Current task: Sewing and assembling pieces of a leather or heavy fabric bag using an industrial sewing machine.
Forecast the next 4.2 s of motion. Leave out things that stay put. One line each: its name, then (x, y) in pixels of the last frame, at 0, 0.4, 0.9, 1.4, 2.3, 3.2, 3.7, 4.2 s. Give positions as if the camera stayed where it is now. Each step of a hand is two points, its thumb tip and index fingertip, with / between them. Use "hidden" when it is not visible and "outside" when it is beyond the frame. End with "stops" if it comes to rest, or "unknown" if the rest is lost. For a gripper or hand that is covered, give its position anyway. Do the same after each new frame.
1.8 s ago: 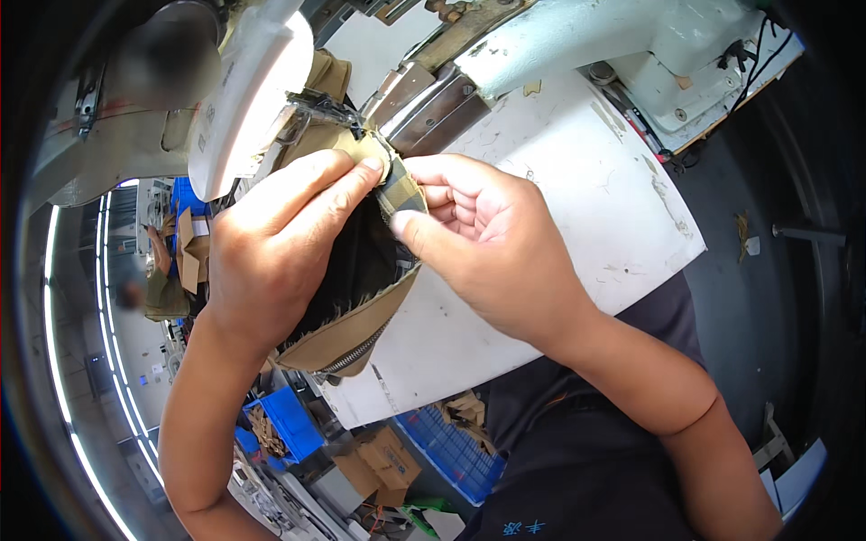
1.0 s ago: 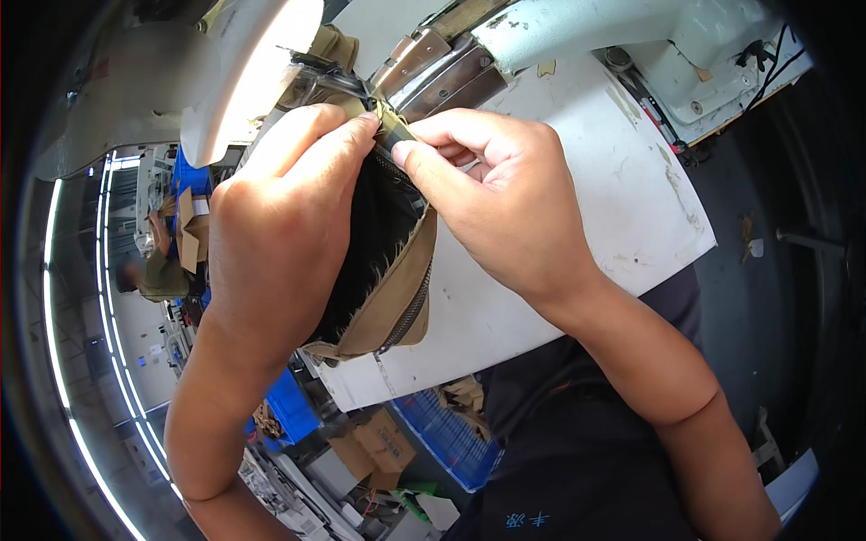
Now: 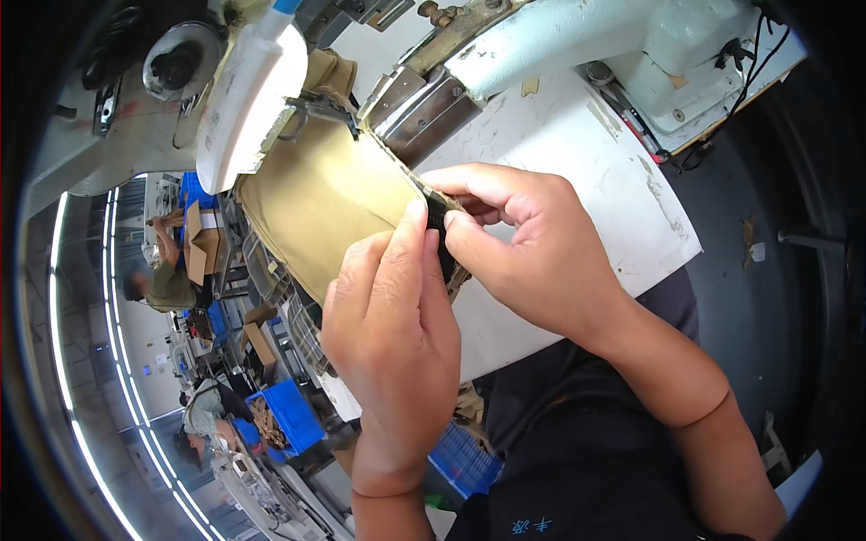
tan fabric zippered bag: (345, 210) (329, 174) (313, 168) (332, 192) (305, 199) (314, 214) (329, 225) (307, 229)
left hand: (428, 245)/(420, 206) (384, 188)/(381, 168) (351, 196)/(341, 171) (330, 206)/(364, 169) (337, 163)/(358, 145) (320, 180)/(348, 148) (352, 182)/(353, 147) (353, 208)/(357, 181)
right hand: (454, 212)/(426, 185) (414, 171)/(410, 174) (401, 167)/(422, 174) (425, 215)/(419, 210) (404, 160)/(429, 180) (403, 187)/(425, 200) (399, 168)/(430, 179) (428, 201)/(424, 210)

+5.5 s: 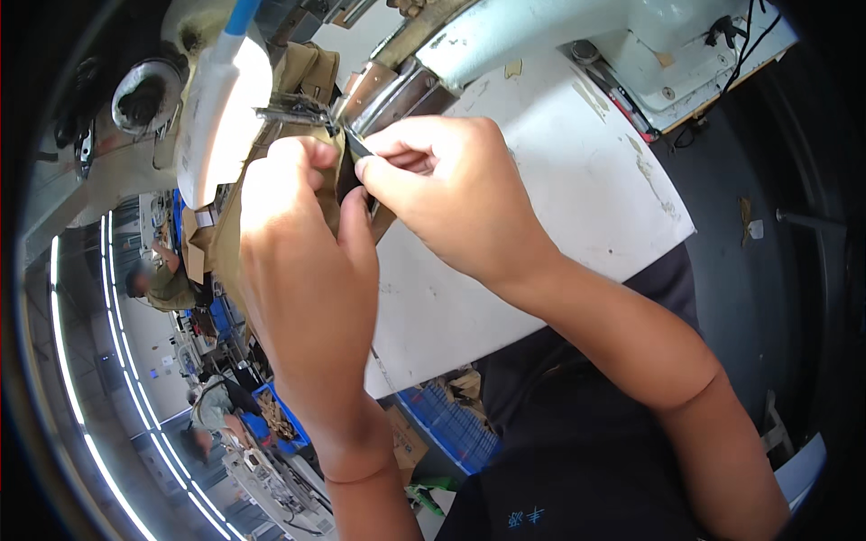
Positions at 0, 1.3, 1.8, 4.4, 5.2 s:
tan fabric zippered bag: (298, 216) (313, 259) (308, 249) (323, 199) (335, 149)
left hand: (338, 182)/(324, 162) (318, 194)/(347, 157) (320, 170)/(335, 139) (260, 201)/(280, 167) (304, 209)/(300, 172)
right hand: (371, 161)/(385, 171) (400, 203)/(385, 206) (376, 158)/(384, 171) (374, 164)/(384, 184) unknown

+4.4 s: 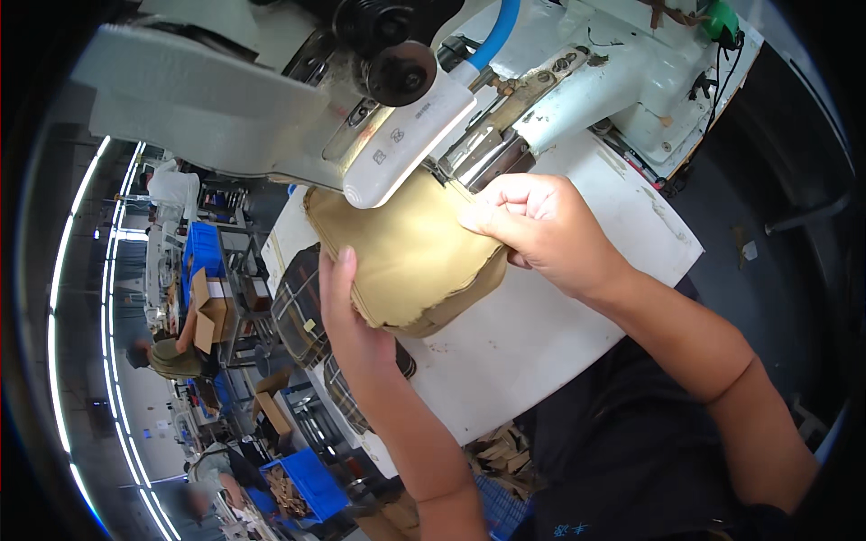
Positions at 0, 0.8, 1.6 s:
tan fabric zippered bag: (409, 250) (407, 211) (398, 278)
left hand: (340, 250)/(348, 225) (379, 264)/(364, 233) (388, 336)/(372, 316)

